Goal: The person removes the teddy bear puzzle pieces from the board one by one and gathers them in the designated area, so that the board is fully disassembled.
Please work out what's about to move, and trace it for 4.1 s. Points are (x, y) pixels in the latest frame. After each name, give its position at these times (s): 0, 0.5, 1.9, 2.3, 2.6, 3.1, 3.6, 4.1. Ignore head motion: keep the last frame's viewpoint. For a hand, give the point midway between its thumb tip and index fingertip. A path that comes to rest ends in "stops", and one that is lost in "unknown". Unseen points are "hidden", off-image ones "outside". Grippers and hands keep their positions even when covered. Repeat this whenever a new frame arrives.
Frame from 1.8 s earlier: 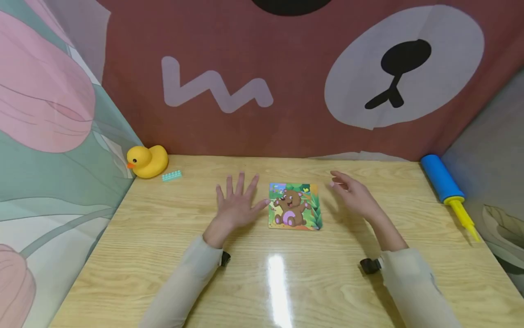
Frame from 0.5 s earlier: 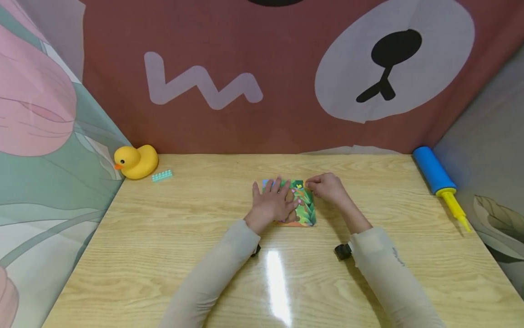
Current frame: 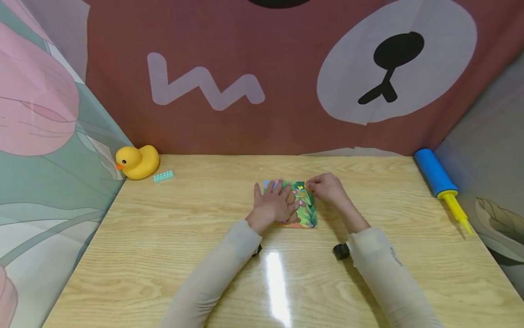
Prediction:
green and orange corner puzzle piece with yellow butterfly: (302, 188) (302, 188) (301, 188) (301, 188) (301, 188) (302, 188) (312, 186) (325, 185)
right hand: (309, 185) (311, 187) (311, 184) (309, 184) (308, 183) (308, 184) (318, 179) (333, 177)

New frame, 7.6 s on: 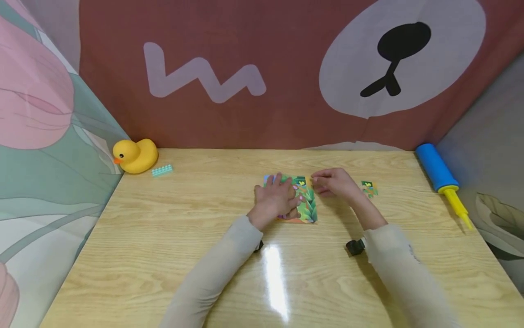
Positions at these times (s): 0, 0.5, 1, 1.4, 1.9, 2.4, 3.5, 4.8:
puzzle piece with bear's forehead and green foliage: (287, 179) (287, 179) (287, 179) (287, 179) (288, 182) (291, 181) (324, 174) (350, 184)
left hand: (299, 187) (288, 186) (288, 186) unknown
right hand: (316, 177) (304, 179) (302, 184) (302, 183) (301, 181) (304, 178) (335, 174) (363, 180)

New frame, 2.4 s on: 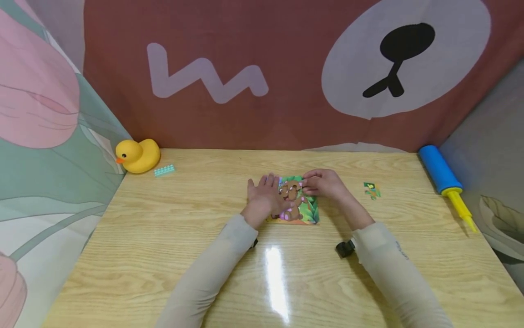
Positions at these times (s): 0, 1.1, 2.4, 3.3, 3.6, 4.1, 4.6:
puzzle piece with bear's forehead and green foliage: (292, 182) (326, 175) (352, 185) stops
right hand: (306, 179) (337, 175) (365, 181) (373, 178) (367, 175) (337, 172) (304, 175)

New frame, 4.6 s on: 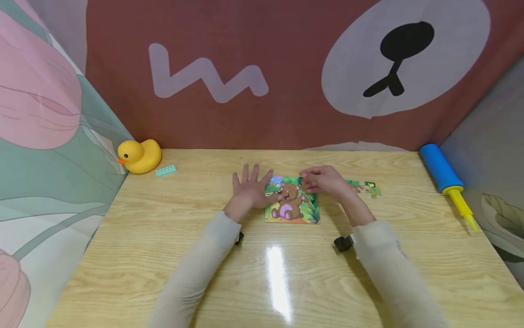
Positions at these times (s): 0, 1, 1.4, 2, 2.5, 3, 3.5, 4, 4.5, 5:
corner puzzle piece with blue sky and greenery: (276, 183) (276, 183) (275, 183) (274, 183) (280, 182) (299, 175) (311, 174) (324, 174) (333, 177) (333, 182)
right hand: (304, 175) (284, 188) (285, 186) (283, 185) (292, 182) (310, 173) (321, 172) (333, 170) (343, 172) (342, 176)

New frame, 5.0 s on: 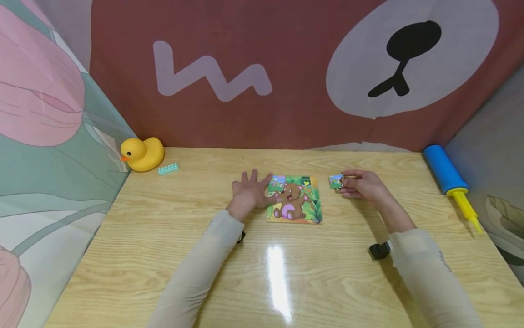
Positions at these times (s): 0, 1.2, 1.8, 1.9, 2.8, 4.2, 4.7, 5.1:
right hand: (345, 176) (345, 177) (344, 177) (343, 177) (325, 184) (318, 189) stops

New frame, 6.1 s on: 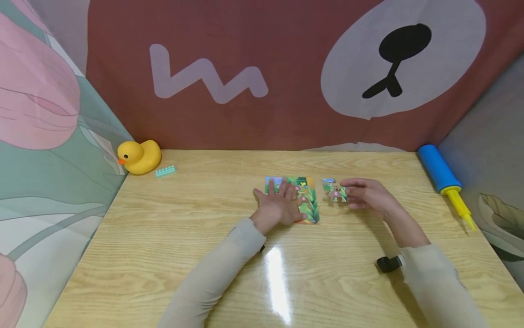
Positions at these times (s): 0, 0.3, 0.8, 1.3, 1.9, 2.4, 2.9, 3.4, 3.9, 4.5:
puzzle piece with bear's paw and leaves: (338, 194) (346, 196) (363, 200) (373, 207) stops
right hand: (346, 187) (354, 190) (370, 194) (379, 201) (389, 197) (394, 195) (372, 181) (331, 181) (305, 188) (301, 195)

